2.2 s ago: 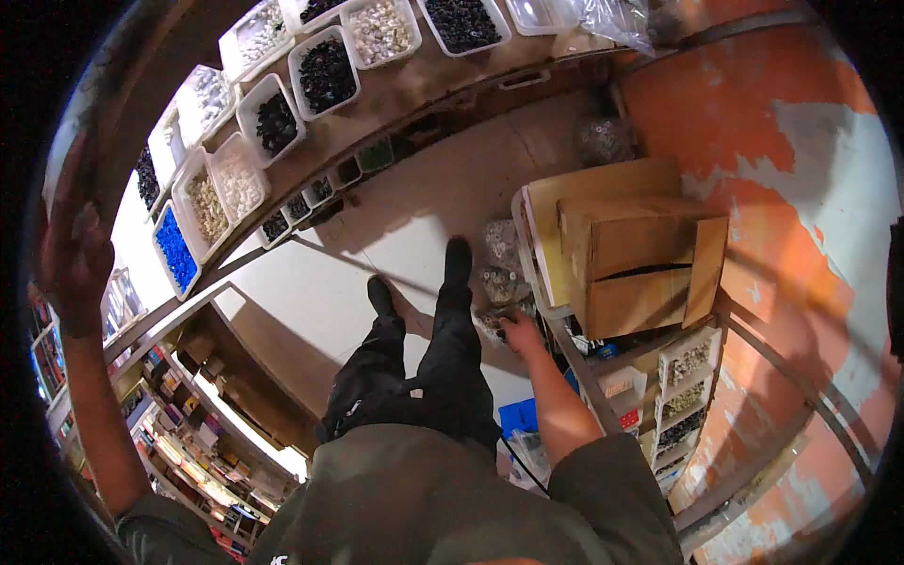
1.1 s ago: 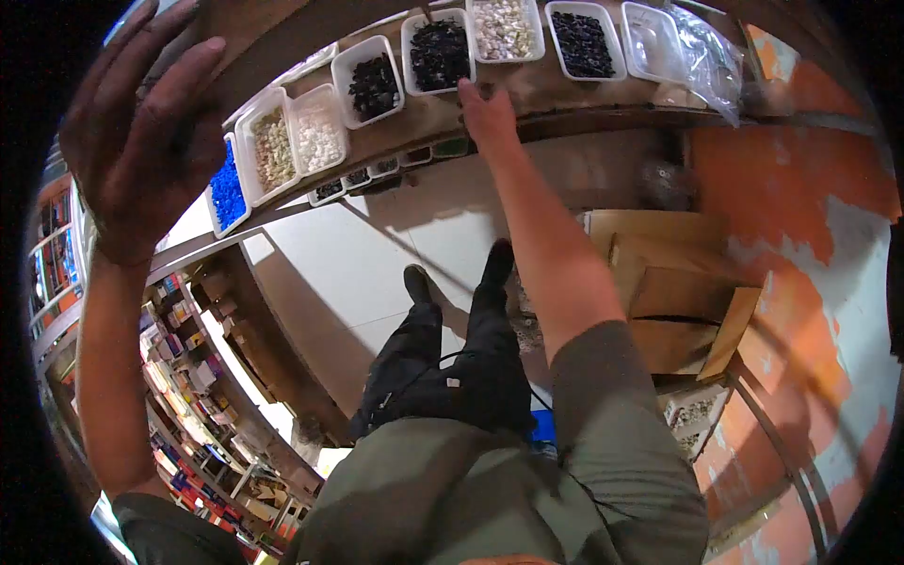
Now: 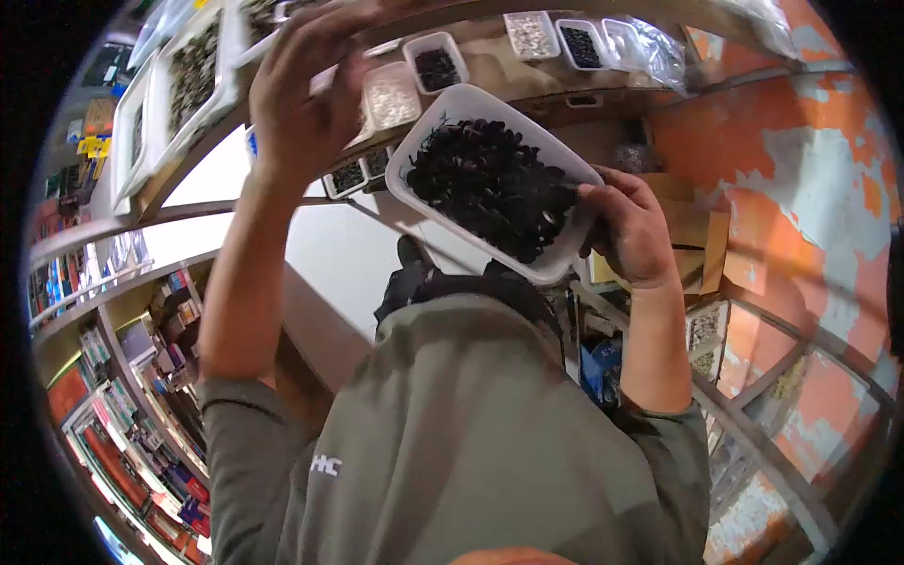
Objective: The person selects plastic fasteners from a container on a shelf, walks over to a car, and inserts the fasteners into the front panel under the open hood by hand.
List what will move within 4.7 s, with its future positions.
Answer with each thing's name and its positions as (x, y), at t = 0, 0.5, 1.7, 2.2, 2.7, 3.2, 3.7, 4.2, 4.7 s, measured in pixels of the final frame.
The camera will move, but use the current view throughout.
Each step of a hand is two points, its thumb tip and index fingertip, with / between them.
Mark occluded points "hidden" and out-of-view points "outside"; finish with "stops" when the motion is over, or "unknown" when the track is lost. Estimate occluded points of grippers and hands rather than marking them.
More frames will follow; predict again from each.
translucent tub of black fasteners: (493, 184) (208, 303) (128, 247) (149, 168) (186, 258) (171, 291) (157, 301) (172, 305) (186, 319)
left hand: (352, 51)/(378, 26) (183, 284)/(220, 247) (114, 311)/(140, 239) (103, 355)/(130, 230) (143, 293)/(210, 225) (174, 320)/(225, 251) (173, 338)/(212, 257) (184, 338)/(221, 266) (191, 347)/(232, 279)
right hand: (579, 186)/(556, 178) (262, 259)/(274, 232) (147, 181)/(177, 128) outside/(257, 6) (208, 72)/(229, 74) (191, 287)/(179, 249) (203, 289)/(192, 264) (182, 303)/(176, 283) (194, 314)/(192, 302)

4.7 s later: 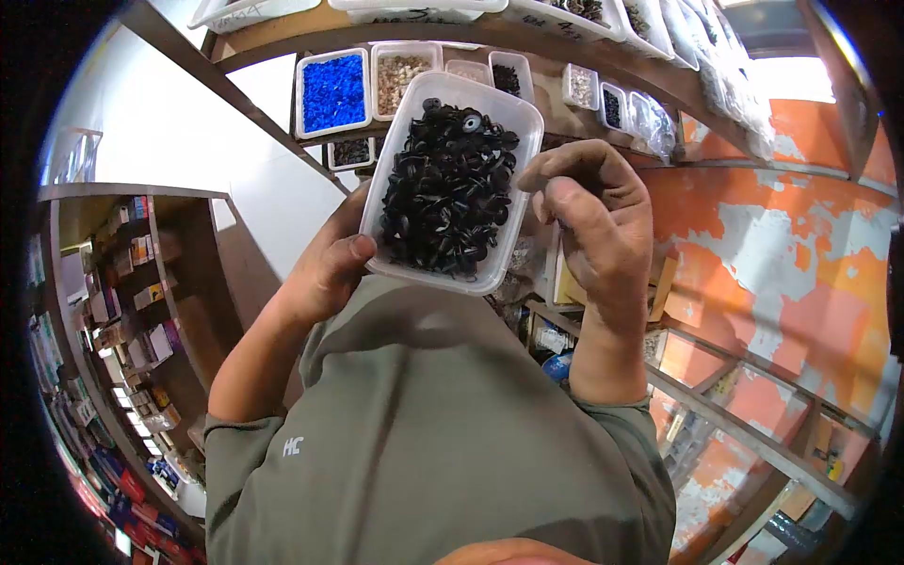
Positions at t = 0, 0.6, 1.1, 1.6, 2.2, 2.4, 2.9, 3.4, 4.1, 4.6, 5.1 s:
translucent tub of black fasteners: (451, 184) (454, 201) (445, 196) (441, 196) (448, 206) (445, 200) (450, 187) (421, 181) (425, 173) stops
handful of black plastic fasteners: hidden hidden (510, 159) hidden hidden hidden hidden hidden (519, 117) (533, 121) hidden
left hand: (372, 235)/(405, 181) (400, 265)/(412, 184) (386, 257)/(398, 185) (363, 247)/(397, 195) (393, 265)/(404, 191) (383, 258)/(404, 187) (392, 244)/(404, 177) (378, 248)/(380, 171) (365, 230)/(382, 170) (351, 233)/(380, 172) (357, 237)/(379, 170)
right hand: (562, 182)/(547, 169) (479, 195)/(477, 168) (523, 156)/(509, 152) (490, 222)/(491, 201) (460, 203)/(486, 184) (475, 196)/(489, 185) (465, 163)/(478, 136) (428, 159)/(443, 134) (530, 80)/(492, 88) (493, 128)/(493, 113) (495, 151)/(505, 134)

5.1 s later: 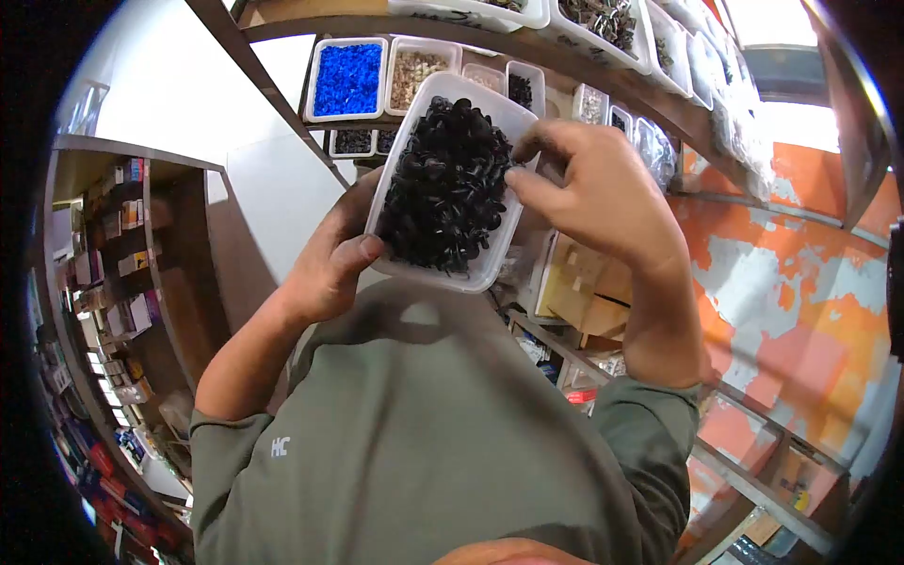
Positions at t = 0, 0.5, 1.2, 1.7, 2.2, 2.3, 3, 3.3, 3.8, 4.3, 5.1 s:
translucent tub of black fasteners: (452, 181) (501, 170) (578, 190) (563, 185) (563, 179) (566, 179) (560, 185) (563, 182) (560, 176) (580, 184) (566, 182)
handful of black plastic fasteners: hidden hidden hidden (645, 166) (693, 202) (670, 213) (679, 208) (684, 206) (691, 202) hidden hidden
left hand: (382, 239)/(401, 170) (447, 228)/(440, 161) (552, 253)/(510, 169) (521, 237)/(500, 172) (515, 219)/(503, 173) (524, 217)/(510, 171) (521, 227)/(506, 175) (524, 223)/(507, 171) (517, 217)/(504, 167) (544, 223)/(524, 170) (526, 224)/(512, 172)
right hand: (525, 171)/(534, 155) (638, 134)/(611, 137) (617, 177)/(620, 157) (627, 178)/(626, 158) (675, 201)/(655, 186) (644, 219)/(637, 193) (605, 216)/(607, 191) (611, 212)/(610, 188) (702, 193)/(668, 174) (621, 204)/(619, 184) (618, 187)/(612, 167)

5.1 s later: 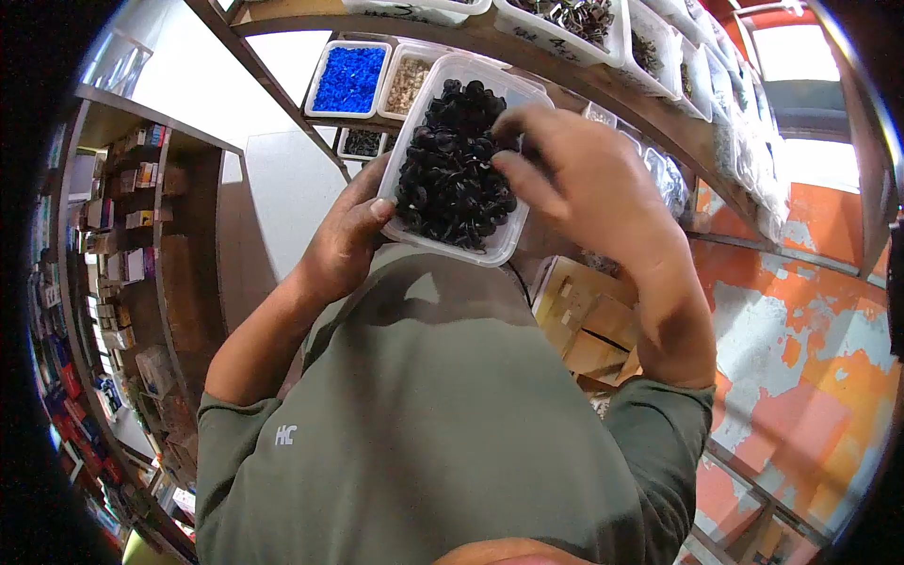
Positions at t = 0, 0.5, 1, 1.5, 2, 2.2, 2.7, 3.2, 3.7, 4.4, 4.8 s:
translucent tub of black fasteners: (465, 158) (509, 166) (471, 170) (430, 161) (455, 172) (437, 177) (421, 177) (424, 173) (444, 163) (468, 156) (453, 155)
handful of black plastic fasteners: hidden hidden hidden (592, 154) (554, 169) (533, 180) (554, 177) (574, 175) (591, 173) (560, 201) (551, 185)
left hand: (387, 193)/(420, 153) (410, 191)/(437, 152) (396, 195)/(424, 156) (378, 184)/(415, 154) (382, 190)/(420, 157) (387, 192)/(420, 161) (392, 204)/(418, 164) (391, 199)/(418, 159) (373, 186)/(413, 155) (395, 184)/(424, 149) (400, 183)/(428, 147)
right hand: (514, 157)/(513, 136) (529, 163)/(524, 142) (503, 170)/(500, 159) (607, 139)/(561, 119) (555, 147)/(510, 131) (517, 149)/(490, 153) (428, 184)/(434, 175) (431, 174)/(441, 157) (612, 159)/(590, 154) (554, 162)/(537, 185) (491, 201)/(509, 183)

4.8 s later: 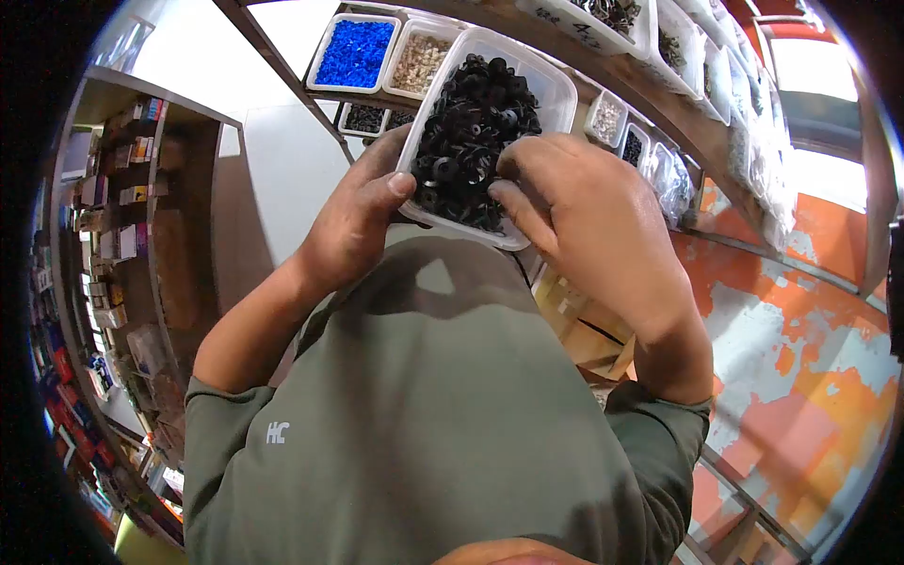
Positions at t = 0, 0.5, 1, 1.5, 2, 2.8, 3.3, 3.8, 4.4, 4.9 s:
translucent tub of black fasteners: (484, 138) (475, 139) (477, 144) (473, 147) (471, 140) (522, 160) (569, 148) (567, 122) stops
handful of black plastic fasteners: (576, 178) (564, 158) hidden hidden hidden (645, 253) (648, 335) (621, 293) (411, 303) (191, 348)
black plastic push fastener: hidden hidden hidden hidden hidden hidden hidden hidden (399, 302) (187, 351)
left hand: (408, 164)/(438, 126) (394, 165)/(427, 129) (395, 168)/(429, 133) (397, 170)/(428, 139) (385, 161)/(418, 125) (484, 176)/(491, 179) (568, 143)/(563, 145) (561, 206)/(554, 204) (396, 307)/(402, 291) (180, 340)/(184, 335)
right hand: (507, 190)/(528, 171) (523, 160)/(520, 146) (523, 223)/(513, 201) (520, 210)/(514, 204) (514, 197)/(512, 198) (645, 253)/(636, 245) (649, 332)/(643, 327) (622, 290)/(612, 283) (415, 314)/(402, 307) (188, 348)/(198, 345)

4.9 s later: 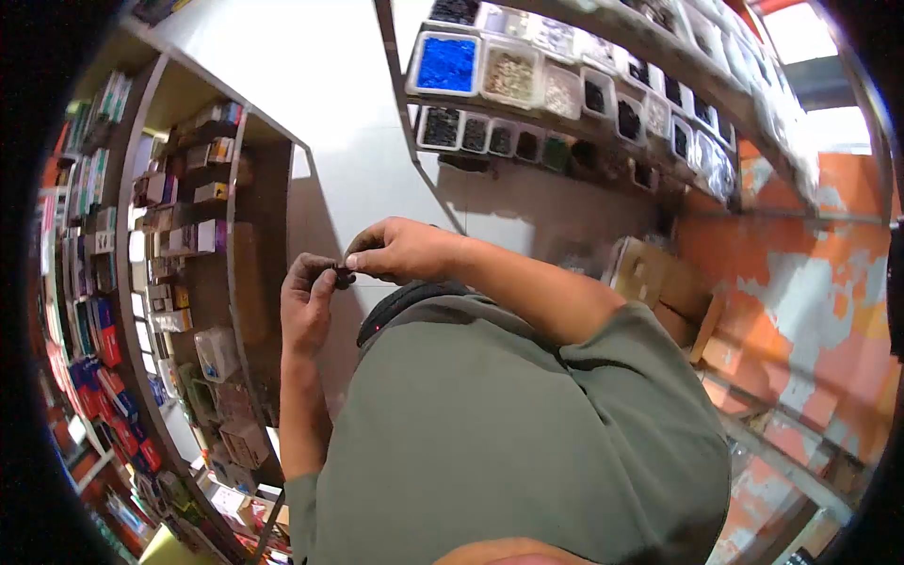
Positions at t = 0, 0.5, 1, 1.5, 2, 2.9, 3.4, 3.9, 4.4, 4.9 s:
handful of black plastic fasteners: (346, 271) (278, 117) (277, 39) outside outside hidden hidden hidden hidden hidden
black plastic push fastener: (339, 275) (212, 187) (247, 42) outside outside hidden hidden hidden hidden hidden
left hand: (329, 265)/(333, 262) (203, 183)/(212, 181) (243, 37)/(251, 37) outside outside unknown
right hand: (352, 261)/(354, 270) (276, 90)/(250, 114) (287, 16)/(266, 31) outside outside unknown

